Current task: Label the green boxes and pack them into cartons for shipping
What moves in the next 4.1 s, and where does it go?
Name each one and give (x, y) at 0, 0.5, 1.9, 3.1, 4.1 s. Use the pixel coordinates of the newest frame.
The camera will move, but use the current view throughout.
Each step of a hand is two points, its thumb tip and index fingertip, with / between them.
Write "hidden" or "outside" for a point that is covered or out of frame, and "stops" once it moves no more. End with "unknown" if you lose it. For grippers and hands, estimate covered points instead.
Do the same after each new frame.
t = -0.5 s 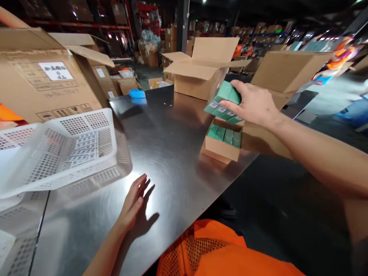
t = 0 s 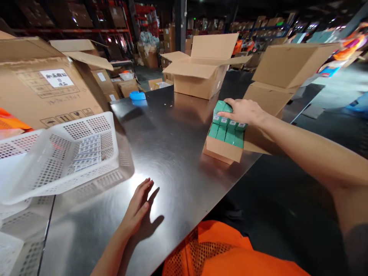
row of green boxes: (229, 117) (224, 123) (224, 123) hidden hidden
small cardboard carton: (225, 144) (223, 140) (189, 177) (199, 167) (194, 171)
left hand: (156, 208)/(151, 183) (150, 203)/(153, 184) (158, 200)/(151, 186) (188, 194)/(174, 175) (187, 205)/(181, 188)
right hand: (217, 114)/(225, 103) (220, 139)/(221, 123) (250, 167)/(253, 157) (220, 183)/(216, 177) (222, 204)/(211, 178)

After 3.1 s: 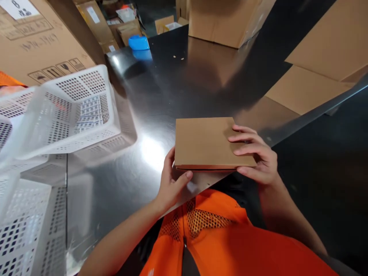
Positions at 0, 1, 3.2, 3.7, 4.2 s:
small cardboard carton: (210, 143) (199, 147) hidden hidden hidden
left hand: (191, 170)/(179, 148) (190, 177)/(185, 162) (149, 211)/(145, 174) (156, 214)/(151, 181) (140, 189)/(140, 168)
right hand: (235, 166)/(230, 155) (231, 184)/(223, 156) (217, 152)/(206, 138) unknown

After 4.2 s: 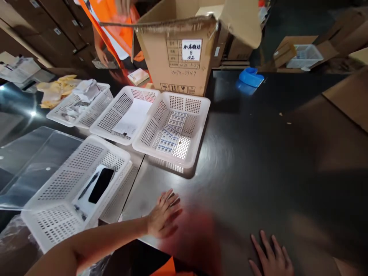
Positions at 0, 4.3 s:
left hand: (173, 219)/(181, 200) (287, 115)/(279, 97)
right hand: (254, 255)/(254, 236) (236, 251)/(239, 227)

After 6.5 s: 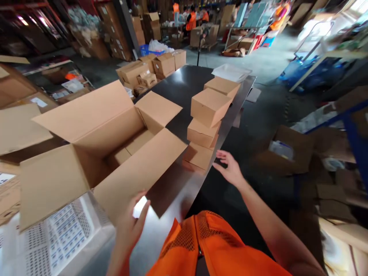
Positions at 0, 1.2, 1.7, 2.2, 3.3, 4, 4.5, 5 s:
large open shipping carton: (118, 150) (114, 165) (114, 170) (116, 171) (104, 155) (117, 158) (123, 159) (119, 166)
small cardboard carton: (210, 107) hidden hidden (125, 147) (127, 186) (122, 183) stops
left hand: (146, 200)/(144, 193) (142, 193)/(128, 181) (149, 188)/(134, 183) (141, 190)/(138, 183) (141, 185)/(138, 188) (141, 179)/(138, 187) (134, 186)/(126, 196) (137, 183)/(128, 193)

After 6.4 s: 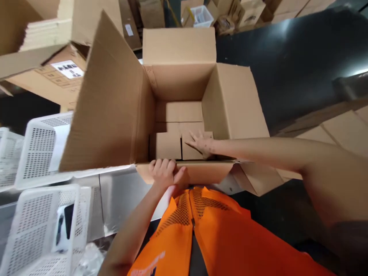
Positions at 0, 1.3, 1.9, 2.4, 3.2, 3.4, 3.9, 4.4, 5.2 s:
large open shipping carton: (178, 119) (182, 119) (176, 117) (177, 118) (183, 129) (180, 131) (184, 137) (173, 131) (179, 125)
small cardboard carton: (309, 155) (309, 155) (309, 155) (309, 155) (306, 155) (303, 156) (297, 141) (281, 102) (167, 105)
left hand: (184, 165)/(175, 166) (182, 165)/(175, 163) (185, 169)/(179, 164) (178, 165)/(172, 161) (176, 163)/(170, 162) (176, 163)/(171, 162) (173, 170)/(162, 160) (173, 168)/(161, 161) (170, 170)/(163, 159)
right hand: (206, 158)/(184, 142) (192, 157)/(186, 154) (190, 156)/(182, 153) unknown

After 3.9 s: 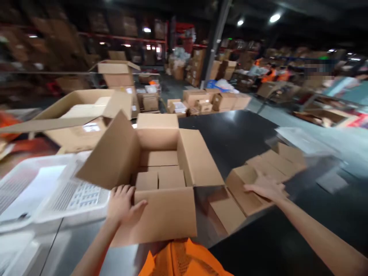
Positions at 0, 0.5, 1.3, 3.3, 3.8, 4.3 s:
small cardboard carton: (226, 212) (226, 212) (226, 212) (214, 216) (201, 185) (184, 142)
large open shipping carton: (158, 169) (150, 163) (155, 159) (155, 164) (153, 164) (149, 163)
small cardboard carton: (221, 167) (188, 141) (149, 148) (145, 160) stops

